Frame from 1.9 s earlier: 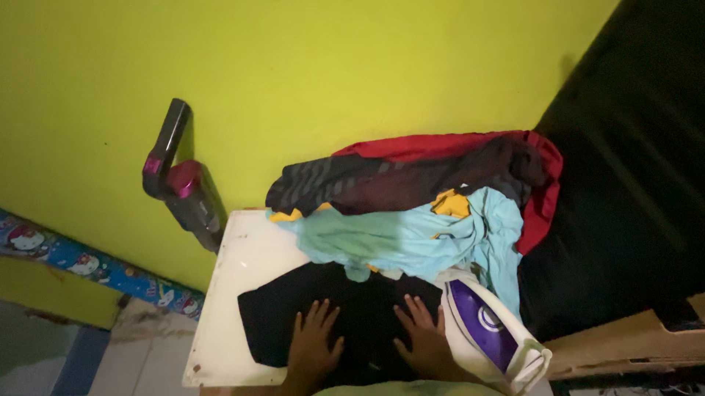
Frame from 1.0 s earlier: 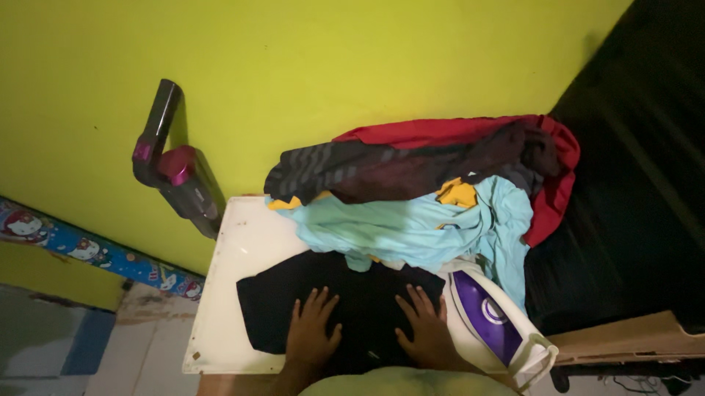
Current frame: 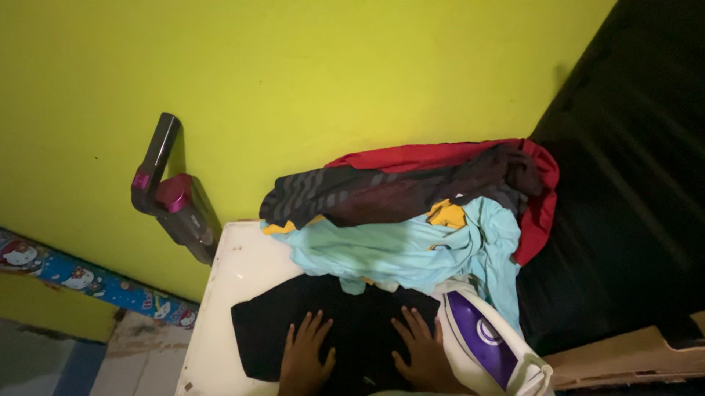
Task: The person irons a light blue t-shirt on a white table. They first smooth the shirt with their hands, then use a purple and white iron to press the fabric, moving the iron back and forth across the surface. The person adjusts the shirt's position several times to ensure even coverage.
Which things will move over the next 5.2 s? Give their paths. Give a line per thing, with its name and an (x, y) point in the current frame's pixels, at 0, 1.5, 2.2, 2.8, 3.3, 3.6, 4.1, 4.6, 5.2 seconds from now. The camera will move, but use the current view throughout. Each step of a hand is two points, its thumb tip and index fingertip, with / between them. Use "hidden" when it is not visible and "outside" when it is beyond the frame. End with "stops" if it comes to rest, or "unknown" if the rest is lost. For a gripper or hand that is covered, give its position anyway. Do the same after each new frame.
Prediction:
black garment: (342, 330) (298, 331) (221, 289) (187, 293) (249, 285) (234, 256) (149, 244) stops
light blue printed t-shirt: (391, 251) (391, 251) (391, 251) (391, 251) (378, 249) (377, 248) (371, 238) (382, 179) (322, 307)
left hand: (333, 352)/(330, 318) (273, 307)/(273, 298) (204, 235)/(212, 229) (90, 260)/(91, 250) (322, 355)/(337, 318) (309, 288)/(316, 270) (331, 279)/(326, 256) (323, 158)/(319, 128) (277, 289)/(321, 252)
right hand: (394, 356)/(394, 317) (382, 334)/(388, 320) (376, 286)/(384, 243) (397, 260)/(394, 232) (386, 271)/(397, 236) (402, 270)/(403, 243) (413, 231)/(415, 222) (466, 35)/(458, 21) (345, 308)/(340, 279)

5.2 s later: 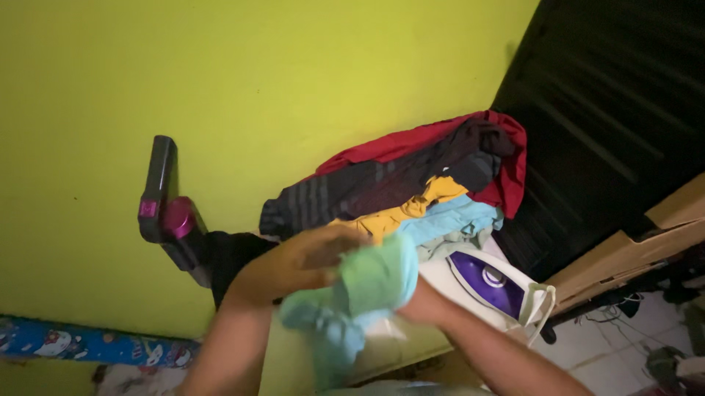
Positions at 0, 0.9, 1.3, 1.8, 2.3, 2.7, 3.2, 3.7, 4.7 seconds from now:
black garment: (233, 255) (283, 280) (297, 284) (257, 287) stops
light blue printed t-shirt: (358, 297) (594, 354) (542, 328) (555, 296) (456, 256) (415, 291) (364, 329) (364, 328) (408, 323)
left hand: (332, 280)/(359, 240) (354, 277)/(365, 283) (374, 223)/(386, 215) (439, 293)/(430, 274) (373, 277)/(387, 280) (291, 308)/(299, 313) (316, 388)/(275, 367) (260, 383)/(246, 381) (361, 344)/(361, 340)
right hand: (373, 296)/(360, 273) (589, 374)/(575, 360) (576, 352)/(553, 338) (573, 291)/(544, 283) (515, 211)/(515, 186) (511, 184)/(509, 175) (431, 350)/(413, 328) (434, 362)/(429, 354) (427, 350)/(420, 331)

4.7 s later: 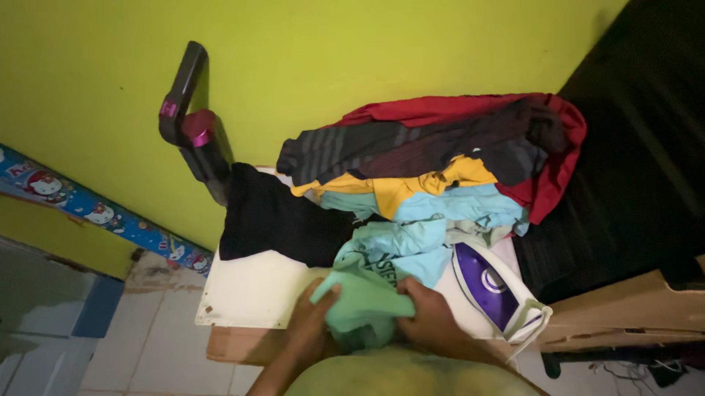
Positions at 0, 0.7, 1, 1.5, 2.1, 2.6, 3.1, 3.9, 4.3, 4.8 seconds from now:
light blue printed t-shirt: (380, 280) (377, 281) (359, 287) (350, 292) (344, 294) (363, 272) (372, 249) (349, 288) stops
left hand: (337, 286)/(341, 282) (262, 268)/(256, 269) (192, 269)/(195, 265) (265, 289)/(271, 277) (292, 267)/(300, 266) (316, 212)/(323, 215) (329, 198)/(326, 199) (227, 326)/(250, 301) (292, 284)/(282, 265) (324, 276)/(327, 266)
right hand: (401, 314)/(401, 294) (484, 267)/(479, 258) (432, 304)/(438, 285) (384, 290)/(382, 272) (380, 277)/(373, 266) (403, 252)/(402, 243) (411, 213)/(411, 205) (416, 342)/(413, 322) (402, 289)/(428, 273) (346, 281)/(348, 247)

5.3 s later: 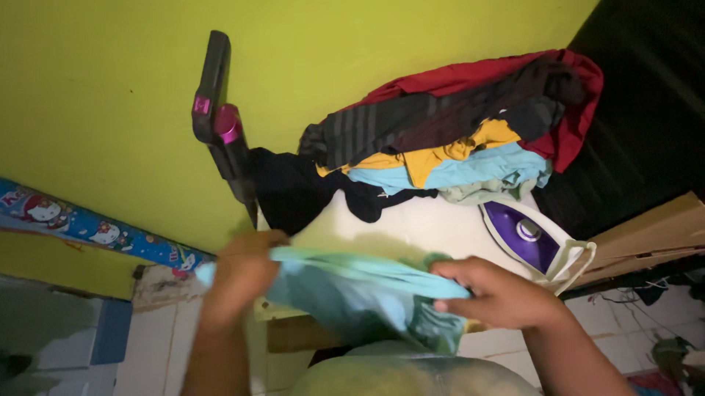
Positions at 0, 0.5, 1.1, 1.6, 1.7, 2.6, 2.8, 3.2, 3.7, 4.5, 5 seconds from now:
light blue printed t-shirt: (358, 295) (389, 306) (419, 287) (407, 340) (403, 322) (383, 290) (383, 290) (383, 290) (383, 290) (396, 293) (393, 272)
left hand: (276, 248)/(288, 236) (391, 278)/(387, 245) (372, 296)/(379, 283) (340, 353)/(344, 335) (318, 340)/(316, 327) (349, 298)/(341, 257) (348, 302)/(341, 261) (353, 306)/(344, 263) (352, 298)/(332, 268) (325, 265)/(317, 248) (306, 208)/(304, 204)
right hand: (438, 311)/(434, 303) (387, 288)/(386, 269) (448, 231)/(450, 221) (447, 341)/(430, 324) (459, 312)/(452, 304) (401, 238)/(396, 226) (372, 236)/(367, 225) (349, 217)/(352, 192) (438, 293)/(442, 266) (473, 276)/(494, 265) (480, 222)/(484, 214)

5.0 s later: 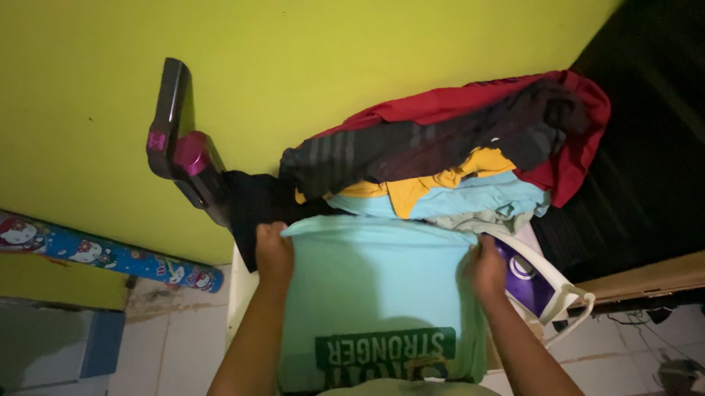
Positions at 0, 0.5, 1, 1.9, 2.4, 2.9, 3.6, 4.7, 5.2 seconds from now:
purple and white iron: (525, 275) (525, 275) (525, 275) (543, 299) (444, 301) (418, 279) (446, 301) (466, 290) (458, 264)
left hand: (286, 233)/(285, 228) (328, 314)/(313, 282) (331, 327)/(308, 284) (333, 334)/(310, 285) (360, 322)/(339, 281) stops
right hand: (473, 251)/(478, 242) (454, 285)/(471, 286) (469, 243)/(476, 231) (533, 283)/(555, 280) (436, 296)/(456, 288) (408, 273)/(430, 269) (438, 294)/(464, 292) (456, 282)/(482, 281) (449, 249)/(465, 242)

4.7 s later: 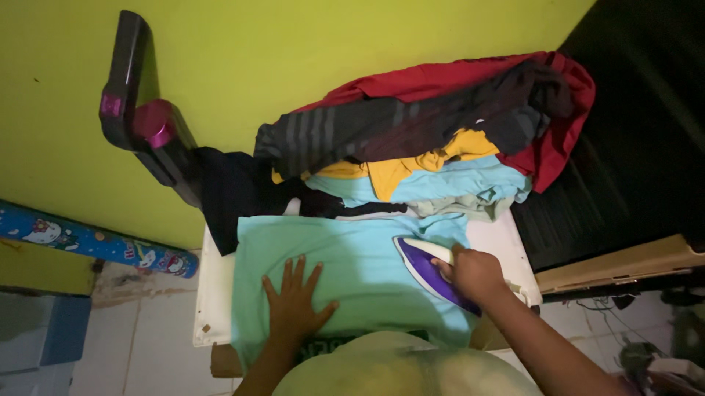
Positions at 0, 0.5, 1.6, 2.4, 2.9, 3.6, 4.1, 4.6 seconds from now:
purple and white iron: (443, 272) (436, 246) (378, 280) (385, 275) (388, 275) (402, 257) (412, 251) (365, 278)
right hand: (433, 263)/(459, 262) (427, 231)/(444, 223) (361, 275)/(382, 266) (371, 270)/(391, 261) (376, 273)/(395, 262) (392, 253)/(411, 242) (396, 238)/(416, 231) (347, 274)/(365, 264)

